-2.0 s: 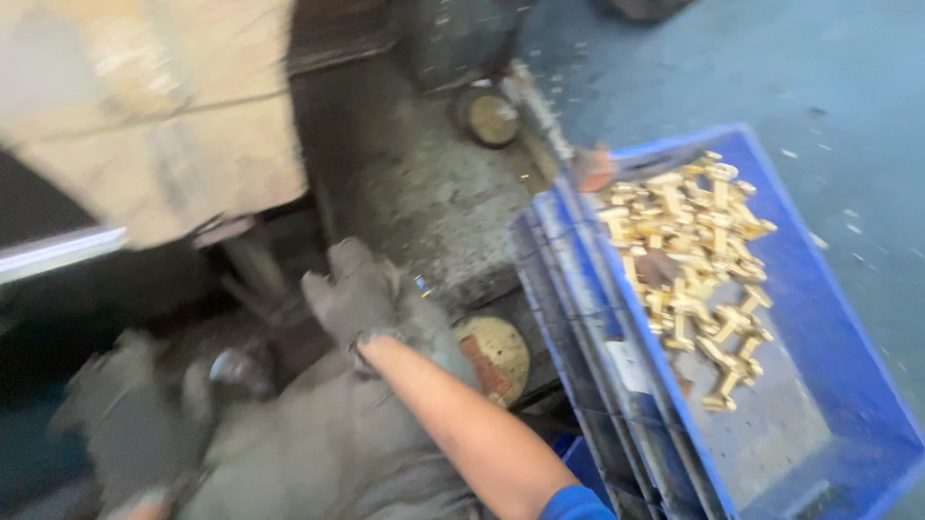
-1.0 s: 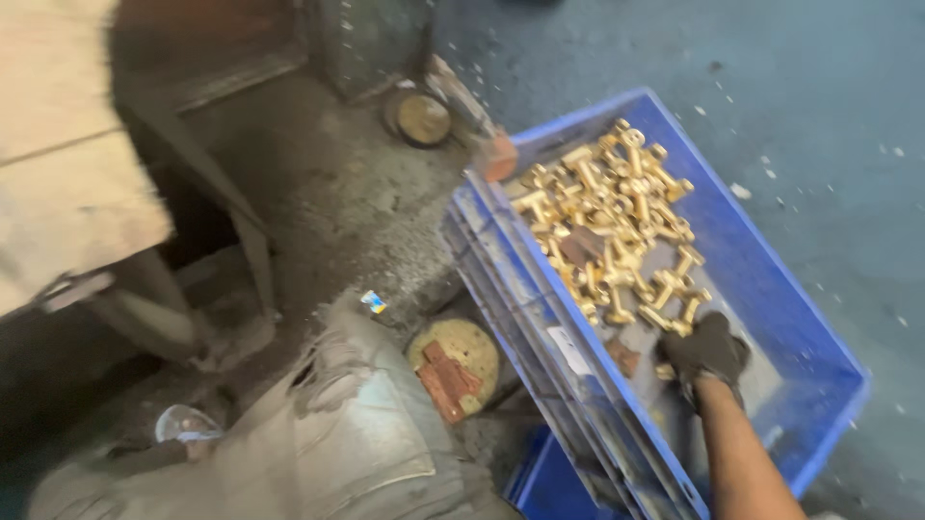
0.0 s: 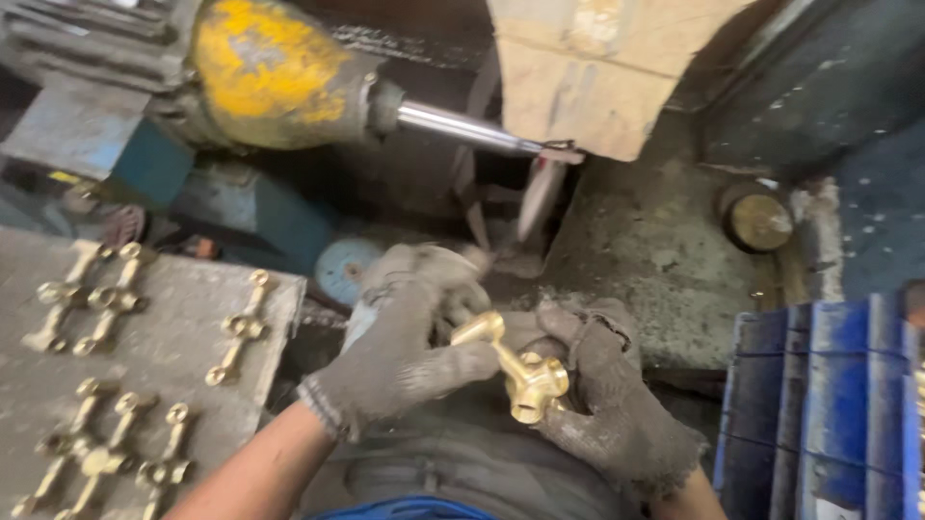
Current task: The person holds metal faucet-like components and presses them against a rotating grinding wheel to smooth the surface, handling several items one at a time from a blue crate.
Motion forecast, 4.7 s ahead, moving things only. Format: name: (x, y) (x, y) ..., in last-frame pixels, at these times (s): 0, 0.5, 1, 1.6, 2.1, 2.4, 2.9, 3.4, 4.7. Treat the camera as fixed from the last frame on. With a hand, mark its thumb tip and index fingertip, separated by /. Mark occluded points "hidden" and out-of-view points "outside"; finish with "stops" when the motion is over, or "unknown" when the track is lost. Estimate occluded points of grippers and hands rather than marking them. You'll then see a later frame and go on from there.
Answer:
brass faucet body: (529, 378) (499, 345) (451, 351) (497, 292) (513, 260) (509, 254) (511, 244) (516, 254) (516, 311)
reddish-brown polishing compound block: (915, 303) (915, 303) (915, 303) (832, 348) (568, 273) (513, 259) (515, 242) (628, 248) (914, 291)
left hand: (487, 361)/(481, 301) (464, 328)/(469, 320) (412, 341)/(415, 326) (453, 281)/(452, 288) (490, 252)/(483, 252) (488, 254)/(485, 255) (483, 247)/(487, 250) (488, 243)/(484, 247) (470, 289)/(475, 296)
right hand: (533, 415)/(535, 314) (563, 379)/(559, 330) (695, 317)/(723, 294) (784, 302)/(789, 303) (551, 294)/(559, 277) (503, 272)/(501, 270) (499, 249)/(495, 253) (606, 256)/(609, 243) (795, 301)/(831, 292)

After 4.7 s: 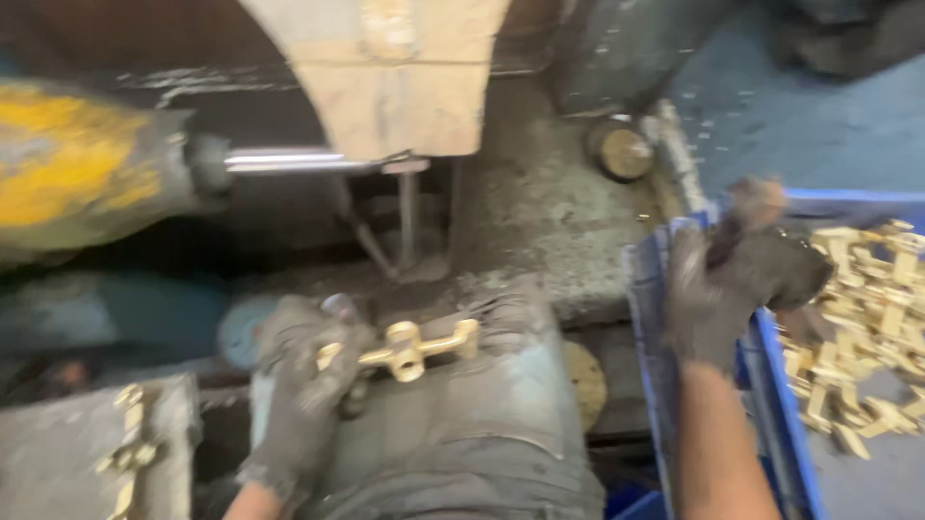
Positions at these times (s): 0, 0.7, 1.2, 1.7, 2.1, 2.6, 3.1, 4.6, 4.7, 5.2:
brass faucet body: (402, 351) (337, 355) (317, 357) (422, 302) (417, 273) (414, 287) (421, 265) (416, 281) (418, 277) (419, 287)
left hand: (353, 341)/(366, 342) (254, 346)/(309, 346) (251, 357)/(293, 347) (379, 299)/(378, 287) (380, 261)/(376, 246) (374, 248)/(383, 264) (384, 251)/(383, 237) (372, 244)/(375, 250) stops
right hand: (670, 238)/(697, 219) (442, 294)/(445, 295) (443, 262)/(440, 262) (463, 292)/(460, 286) (453, 267)/(453, 268) (448, 273)/(445, 276) (462, 254)/(462, 252) (440, 272)/(439, 273) (447, 267)/(448, 266) (452, 290)/(454, 288)

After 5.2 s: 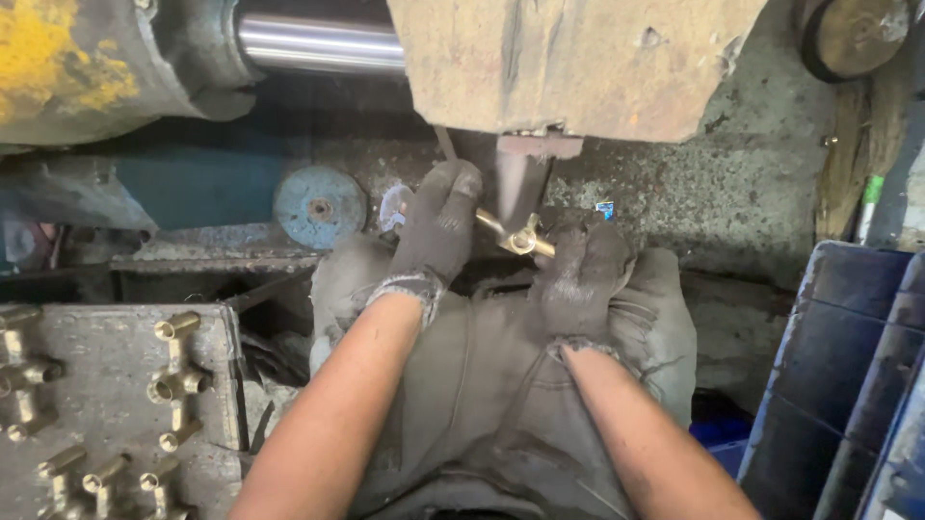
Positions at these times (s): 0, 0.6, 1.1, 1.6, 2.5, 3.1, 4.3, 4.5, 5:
brass faucet body: (520, 237) (489, 257) (494, 228) (520, 234) (509, 231) (495, 240) (507, 234) (539, 282) (522, 243)
left hand: (467, 176)/(473, 173) (425, 249)/(426, 222) (445, 208)/(449, 212) (478, 222)/(491, 249) (461, 219)/(477, 233) (450, 241)/(446, 231) (479, 171)/(480, 178) (471, 267)/(476, 251) (469, 189)/(472, 168)
right hand: (561, 241)/(563, 234) (564, 246)/(565, 230) (560, 198)/(568, 184) (597, 186)/(604, 170) (572, 185)/(567, 173) (570, 192)/(570, 189) (506, 220)/(506, 215) (593, 256)/(590, 242) (582, 250)/(595, 241)

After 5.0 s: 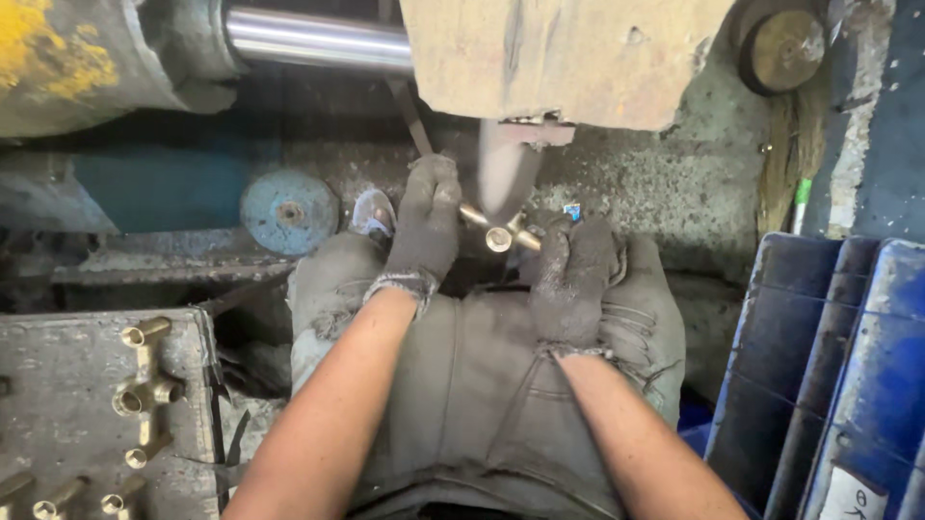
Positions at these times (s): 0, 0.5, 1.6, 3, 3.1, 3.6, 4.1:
brass faucet body: (502, 233) (505, 233) (484, 239) (512, 429) (505, 405) (478, 270) (475, 240)
reddish-brown polishing compound block: hidden hidden hidden hidden hidden outside (633, 281)
left hand: (451, 182)/(452, 164) (469, 186)/(485, 190) (438, 249)/(429, 223) (463, 398)/(453, 340) (461, 362)/(452, 319) (452, 252)/(430, 226) (443, 214)/(424, 201)
right hand: (558, 236)/(568, 228) (550, 233)/(556, 224) (566, 192)/(565, 178) (537, 377)/(499, 361) (556, 339)/(522, 319) outside (619, 313)/(639, 278)

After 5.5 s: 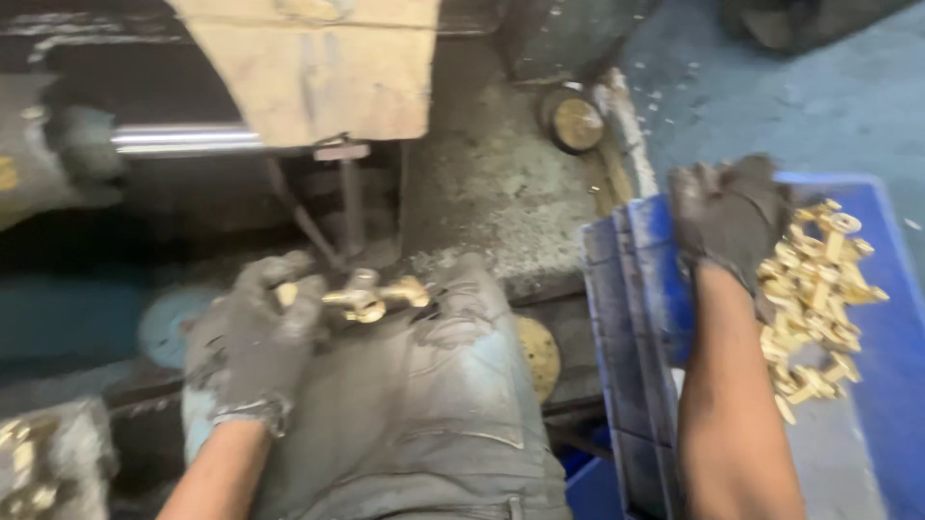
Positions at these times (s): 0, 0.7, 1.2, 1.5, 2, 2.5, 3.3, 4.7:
brass faucet body: (361, 298) (351, 319) (347, 268) (349, 264) (351, 257) (366, 325) (387, 280) (372, 297)
left hand: (316, 277)/(299, 256) (318, 321)/(319, 268) (332, 247)/(331, 244) (333, 237)/(339, 243) (337, 240)/(328, 227) (344, 371)/(341, 324) (389, 309)/(383, 295) (336, 326)/(328, 290)
right hand: (692, 174)/(732, 174) (365, 352)/(358, 317) (335, 301)/(331, 282) (332, 304)/(329, 289) (333, 298)/(327, 274) (415, 298)/(410, 278) (423, 222)/(410, 214) (440, 250)/(412, 243)

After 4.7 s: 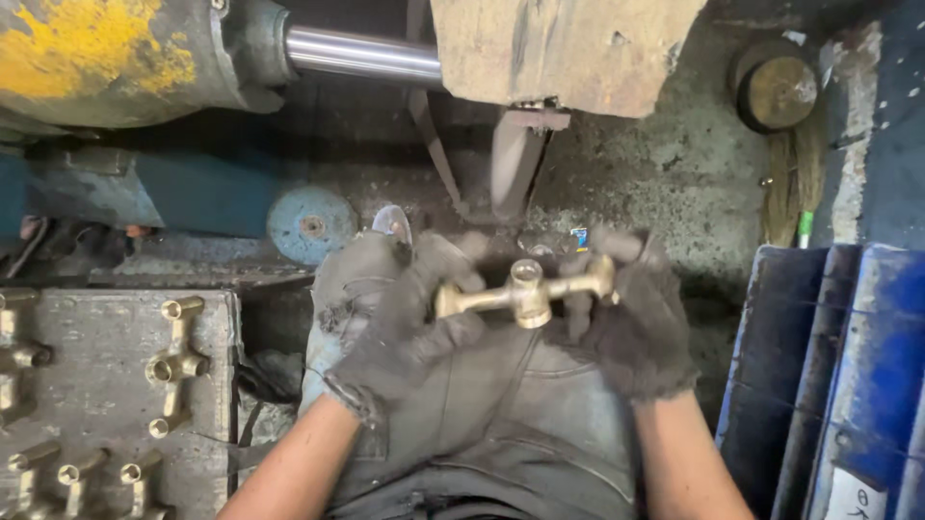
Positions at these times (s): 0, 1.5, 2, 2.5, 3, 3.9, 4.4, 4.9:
brass faucet body: (528, 293) (485, 244) (477, 234) (548, 376) (538, 387) (501, 250) (494, 232) (493, 224)
reddish-brown polishing compound block: hidden hidden hidden outside outside (745, 343) (527, 250) (516, 224)
left hand: (483, 317)/(477, 267) (433, 234)/(437, 223) (433, 231)/(436, 219) (494, 335)/(504, 304) (485, 364)/(483, 359) (476, 249)/(465, 239) (475, 219)/(465, 216) (473, 215)/(467, 217)
right hand: (630, 264)/(589, 241) (535, 199)/(540, 185) (536, 177)/(535, 179) (621, 382)/(623, 363) (617, 391)/(592, 360) (698, 305)/(687, 292) (517, 262)/(508, 255) (497, 234)/(496, 235)

